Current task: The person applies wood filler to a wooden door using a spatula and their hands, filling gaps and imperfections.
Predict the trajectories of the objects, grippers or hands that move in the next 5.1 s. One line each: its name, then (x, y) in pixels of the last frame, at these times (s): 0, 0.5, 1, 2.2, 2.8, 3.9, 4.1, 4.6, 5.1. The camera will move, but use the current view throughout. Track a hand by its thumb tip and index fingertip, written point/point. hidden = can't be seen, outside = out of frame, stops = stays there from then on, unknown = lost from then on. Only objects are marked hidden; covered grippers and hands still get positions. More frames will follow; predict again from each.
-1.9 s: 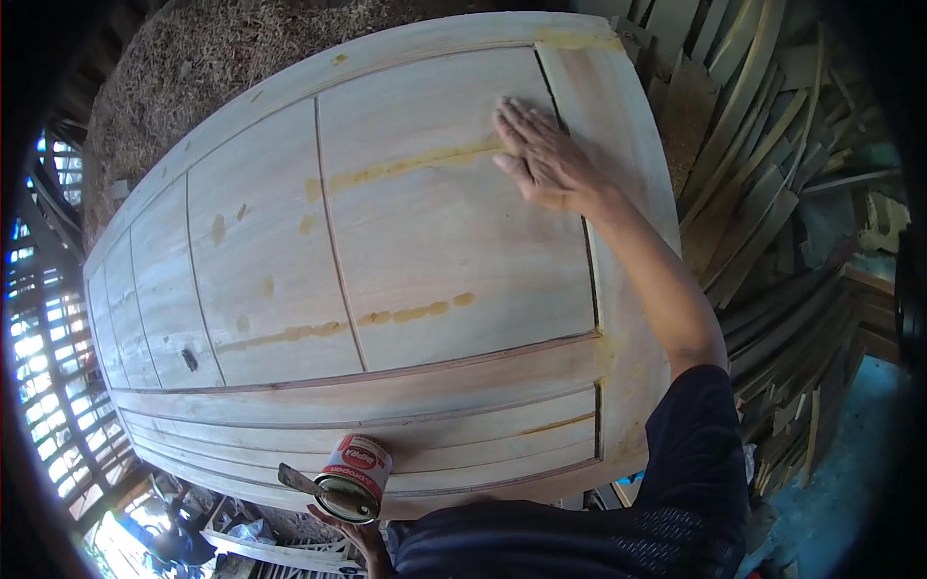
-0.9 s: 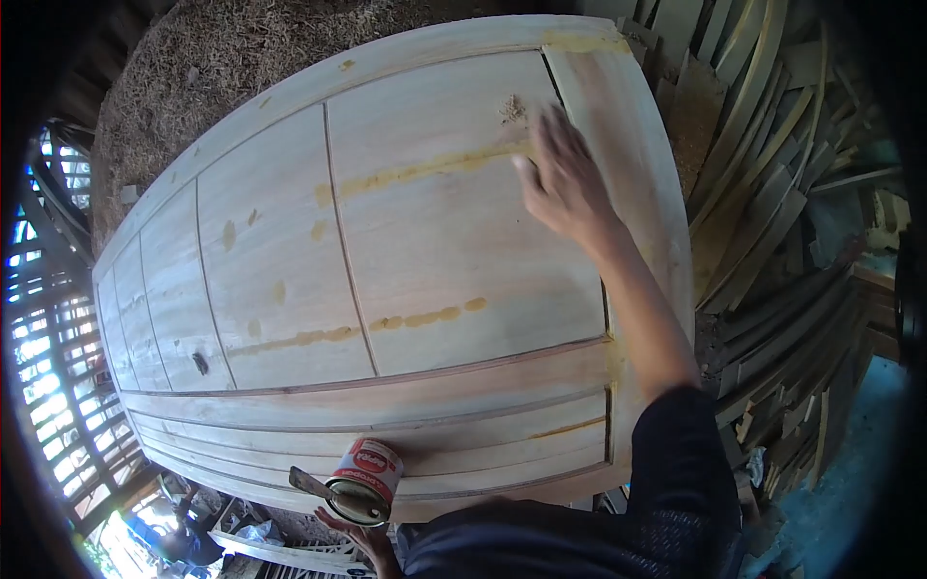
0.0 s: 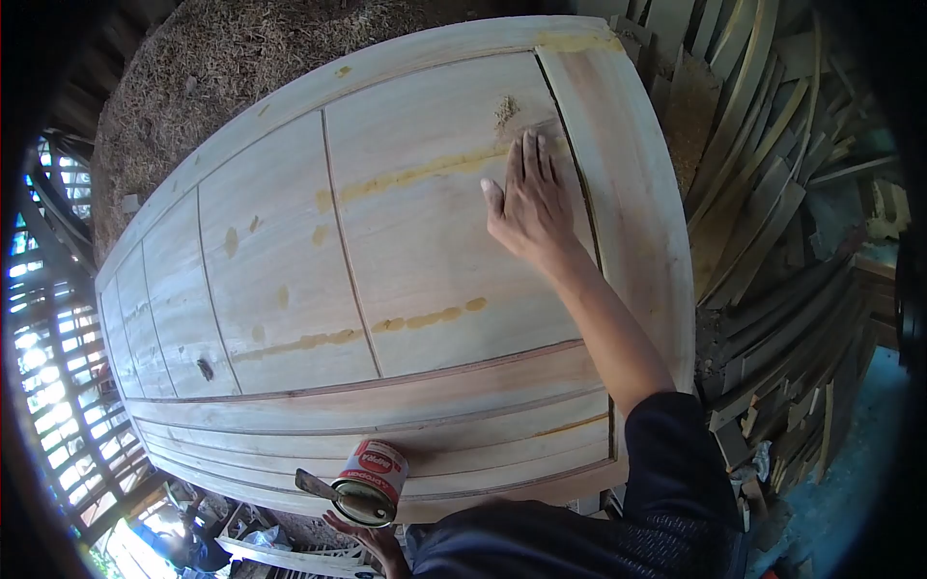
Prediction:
left hand: (365, 514)/(332, 501) (368, 512)/(331, 499) (365, 517)/(323, 517) (366, 521)/(325, 520) stops
right hand: (493, 178)/(524, 141) (509, 193)/(525, 152) (477, 120)/(513, 83) (529, 154)/(510, 127) (531, 192)/(536, 146) (527, 165)/(546, 120) (531, 156)/(537, 109) (538, 148)/(538, 105) (573, 131)/(557, 99)

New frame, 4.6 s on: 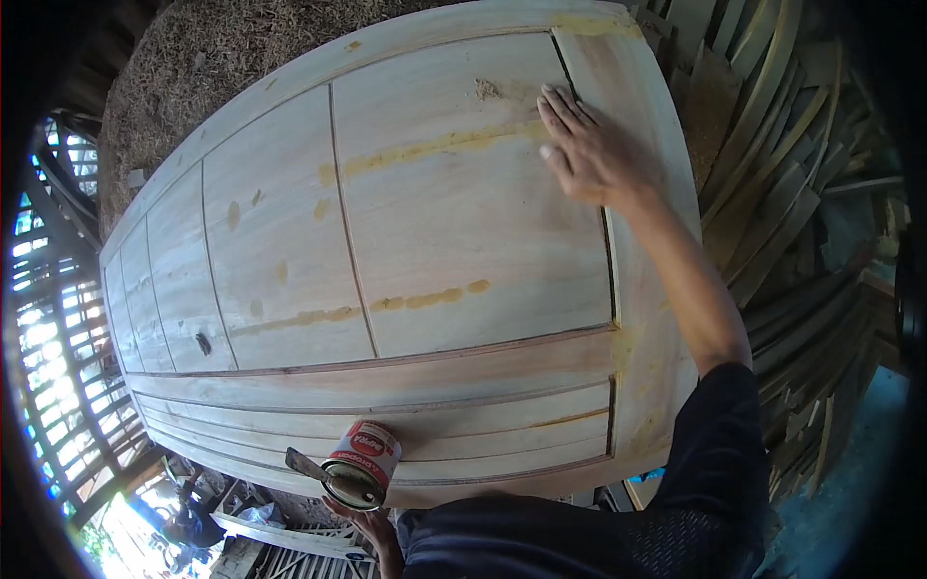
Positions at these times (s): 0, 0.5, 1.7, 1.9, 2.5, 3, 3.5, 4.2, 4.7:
metal putty knife: (323, 475) (323, 475) (323, 475) (323, 475) (323, 475) (319, 472) (366, 481) (353, 486) (351, 462)
round metal can lid: (352, 485) (352, 485) (352, 485) (352, 485) (352, 485) (352, 485) (358, 482) (280, 478) (300, 509)
right hand: (551, 127)/(552, 84) (588, 112)/(573, 79) (568, 152)/(560, 114) (526, 193)/(502, 163) (506, 394)/(533, 406) (322, 511)/(314, 496) (351, 520)/(340, 500) (362, 522)/(333, 509) (339, 492)/(343, 483)

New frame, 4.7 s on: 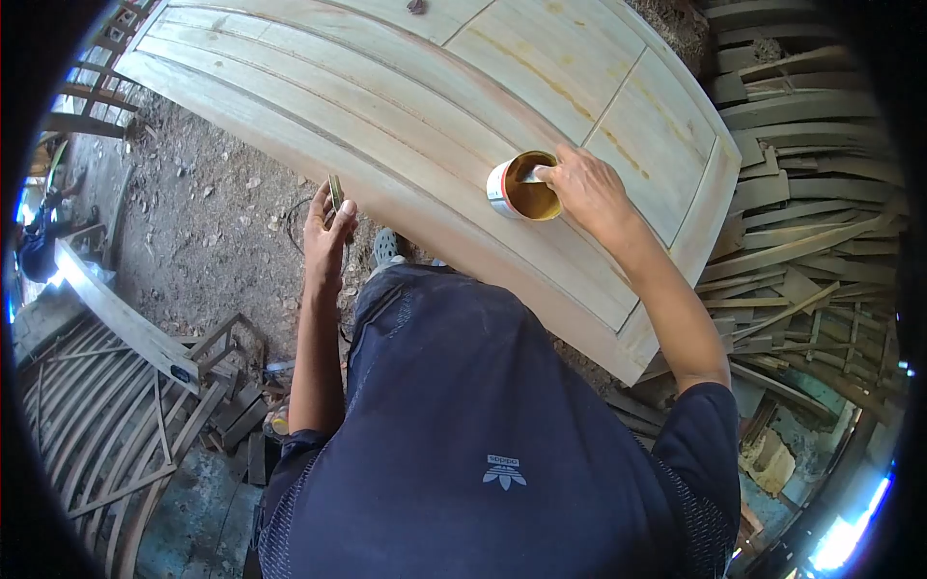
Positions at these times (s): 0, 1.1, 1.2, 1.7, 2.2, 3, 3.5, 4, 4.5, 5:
metal putty knife: (542, 175) (556, 184) (561, 184) (559, 192) (594, 219) (726, 229) (722, 223) (702, 169) (710, 172) (706, 165)
round metal can lid: (336, 194) (361, 188) (361, 191) (441, 188) (546, 189) (526, 198) (533, 191) (541, 185) (548, 180) (551, 181)
left hand: (349, 201)/(333, 182) (382, 197)/(354, 169) (387, 199)/(353, 171) (480, 216)/(431, 157) (557, 234)/(559, 153) (543, 216)/(553, 156) (567, 209)/(572, 155) (564, 213)/(559, 155) (571, 210)/(567, 153) (574, 211)/(567, 152)
right hand: (553, 177)/(551, 176) (580, 191)/(562, 183) (596, 200)/(575, 186) (580, 218)/(576, 204) (617, 217)/(594, 216) (738, 230)/(736, 217) (733, 221)/(729, 212) (710, 179)/(710, 168) (717, 179)/(715, 174) (720, 180)/(715, 175)

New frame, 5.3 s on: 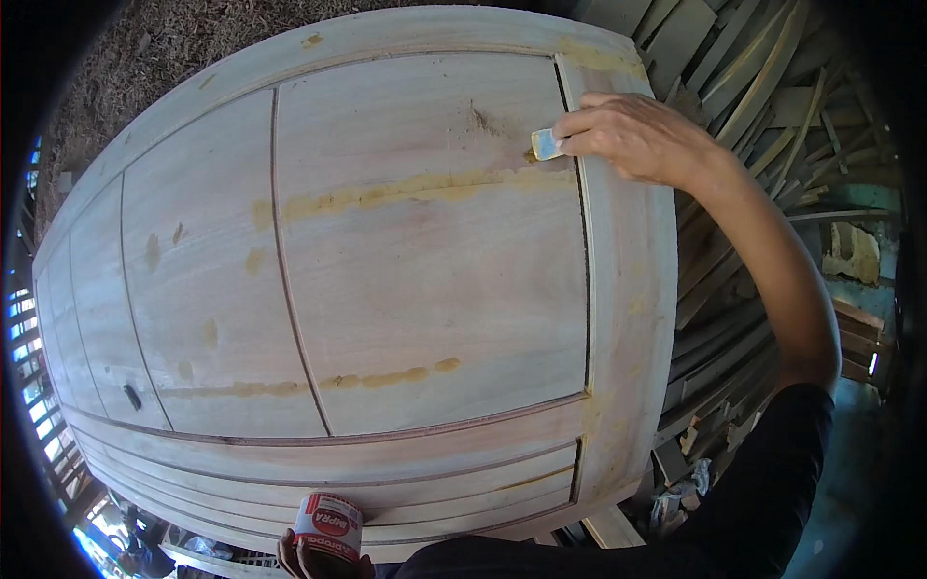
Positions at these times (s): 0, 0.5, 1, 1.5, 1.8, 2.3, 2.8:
metal putty knife: (553, 143) (583, 148) (538, 151) (600, 177) (570, 162) (539, 156) (605, 164)
left hand: (366, 568)/(298, 544) (374, 556)/(306, 540) (372, 552)/(303, 535) (367, 545)/(303, 527) (366, 546)/(302, 527) stops
right hand: (598, 141)/(567, 145) (606, 178)/(594, 160) (587, 157)/(565, 156) (643, 189)/(627, 184) (584, 192)/(575, 173) (585, 145)/(573, 152) (635, 185)/(621, 174)

